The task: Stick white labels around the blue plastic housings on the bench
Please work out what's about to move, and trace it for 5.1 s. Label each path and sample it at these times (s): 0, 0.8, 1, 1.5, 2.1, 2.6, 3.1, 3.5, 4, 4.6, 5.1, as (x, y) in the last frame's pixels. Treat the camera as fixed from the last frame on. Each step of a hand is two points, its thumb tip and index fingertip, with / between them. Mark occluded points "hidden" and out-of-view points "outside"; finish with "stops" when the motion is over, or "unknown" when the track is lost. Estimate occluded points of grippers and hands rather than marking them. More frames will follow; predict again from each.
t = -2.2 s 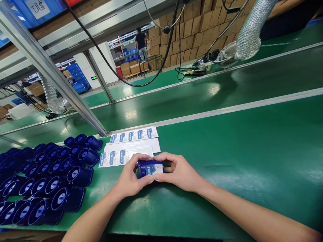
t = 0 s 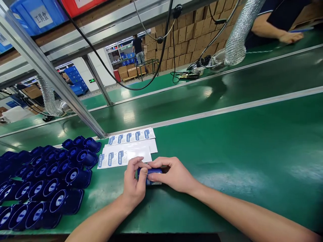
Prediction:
blue plastic housing: (150, 176) (148, 177) (151, 178) (150, 179) (149, 174) (150, 172) (144, 168) (145, 166) (146, 169) (146, 170) (145, 168)
white and blue label: (154, 181) (153, 178) (155, 184) (153, 183) (151, 178) (152, 177) (143, 176) (145, 172) stops
left hand: (145, 168)/(143, 160) (143, 172)/(140, 154) (149, 178)/(146, 159) (144, 169)/(139, 150) (125, 162)/(130, 147) (141, 175)/(144, 163) (143, 166)/(140, 161) (156, 181)/(133, 150) (158, 184)/(136, 153) (157, 185)/(135, 154) (151, 176)/(136, 153)
right hand: (147, 176)/(147, 171) (143, 187)/(139, 168) (145, 177)/(143, 171) (153, 178)/(146, 170) (153, 169)/(143, 167) (157, 171)/(144, 159) (147, 172)/(141, 157) (150, 164)/(145, 152) (153, 166)/(145, 155) (152, 167)/(143, 155) (151, 165)/(142, 158)

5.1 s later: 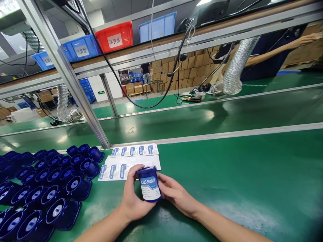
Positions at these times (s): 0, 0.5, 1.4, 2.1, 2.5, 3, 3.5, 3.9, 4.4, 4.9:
blue plastic housing: (149, 184) (150, 183) (153, 181) (152, 174) (149, 181) stops
white and blue label: (150, 188) (151, 186) (152, 184) (155, 178) (154, 186) (155, 186) (156, 188) (156, 188) (156, 186) (156, 185)
left hand: (155, 194)/(141, 167) (157, 195)/(139, 164) (163, 200)/(146, 162) (155, 198)/(139, 169) (155, 190)/(139, 173) (160, 199)/(137, 178) (161, 200)/(139, 181) stops
right hand: (157, 182)/(146, 173) (157, 179)/(145, 177) (160, 181)/(153, 178) (159, 188)/(156, 167) (163, 184)/(162, 175) (165, 185)/(161, 182) (168, 185)/(160, 182) (170, 186)/(161, 182) (168, 182)/(160, 183) (167, 182)/(161, 184)

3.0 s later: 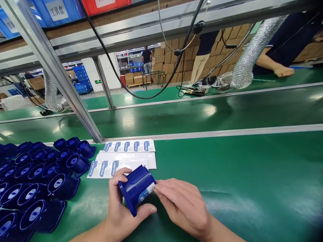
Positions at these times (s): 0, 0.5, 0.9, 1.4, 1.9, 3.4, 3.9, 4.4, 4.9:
blue plastic housing: (138, 188) (139, 190) (139, 191) (139, 189) (139, 188) (138, 183) (141, 183) (140, 180) (138, 179)
white and blue label: (147, 192) (148, 195) (148, 196) (148, 192) (148, 191) (147, 188) (148, 188) (148, 185) (145, 182)
left hand: (152, 206)/(127, 181) (153, 209)/(128, 186) (154, 210)/(128, 186) (154, 207)/(129, 184) (154, 208)/(129, 184) (153, 201)/(129, 180) (148, 191)/(131, 176) (144, 188)/(134, 171) (143, 187)/(133, 163)
right hand: (159, 190)/(155, 189) (162, 191)/(154, 189) (165, 193)/(155, 191) (163, 187)/(153, 190) (161, 187)/(154, 191) (159, 181)/(152, 180) (161, 180)/(158, 186) (158, 179)/(155, 184) (156, 181)/(147, 176)

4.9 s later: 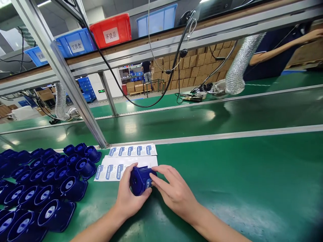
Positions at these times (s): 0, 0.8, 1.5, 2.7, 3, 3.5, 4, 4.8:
blue plastic housing: (142, 180) (142, 180) (145, 188) (140, 174) (139, 177) (140, 176) (138, 174) (136, 171)
white and blue label: (149, 182) (151, 183) (159, 186) (147, 180) (149, 183) stops
left hand: (147, 187)/(137, 165) (147, 187)/(136, 164) (153, 206)/(137, 167) (155, 183)/(145, 169) (151, 189)/(146, 170) (150, 188)/(147, 171) (149, 185)/(145, 166) (146, 182)/(143, 171)
right hand: (158, 180)/(150, 175) (158, 181)/(151, 175) (161, 182)/(164, 191) (156, 179)/(155, 183) (157, 178)/(156, 182) (157, 178)/(159, 185) (159, 182)/(159, 189) (160, 187)/(161, 194)

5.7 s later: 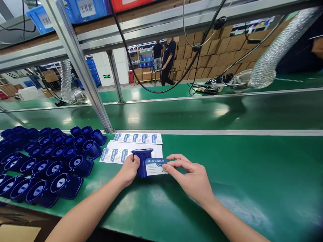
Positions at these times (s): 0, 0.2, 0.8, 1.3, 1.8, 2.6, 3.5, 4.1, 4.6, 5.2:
blue plastic housing: (143, 163) (144, 165) (148, 166) (124, 146) (149, 170) stops
white and blue label: (156, 166) (156, 168) (161, 172) (181, 156) (166, 174) (164, 178) stops
left hand: (139, 156)/(148, 153) (137, 156)/(152, 153) (141, 158)/(154, 157) (129, 140)/(130, 143) (145, 157)/(154, 160) stops
right hand: (163, 165)/(165, 171) (167, 163)/(167, 153) (167, 167)/(166, 173) (182, 158)/(183, 163) (166, 168)/(172, 178) (164, 172)/(171, 182) stops

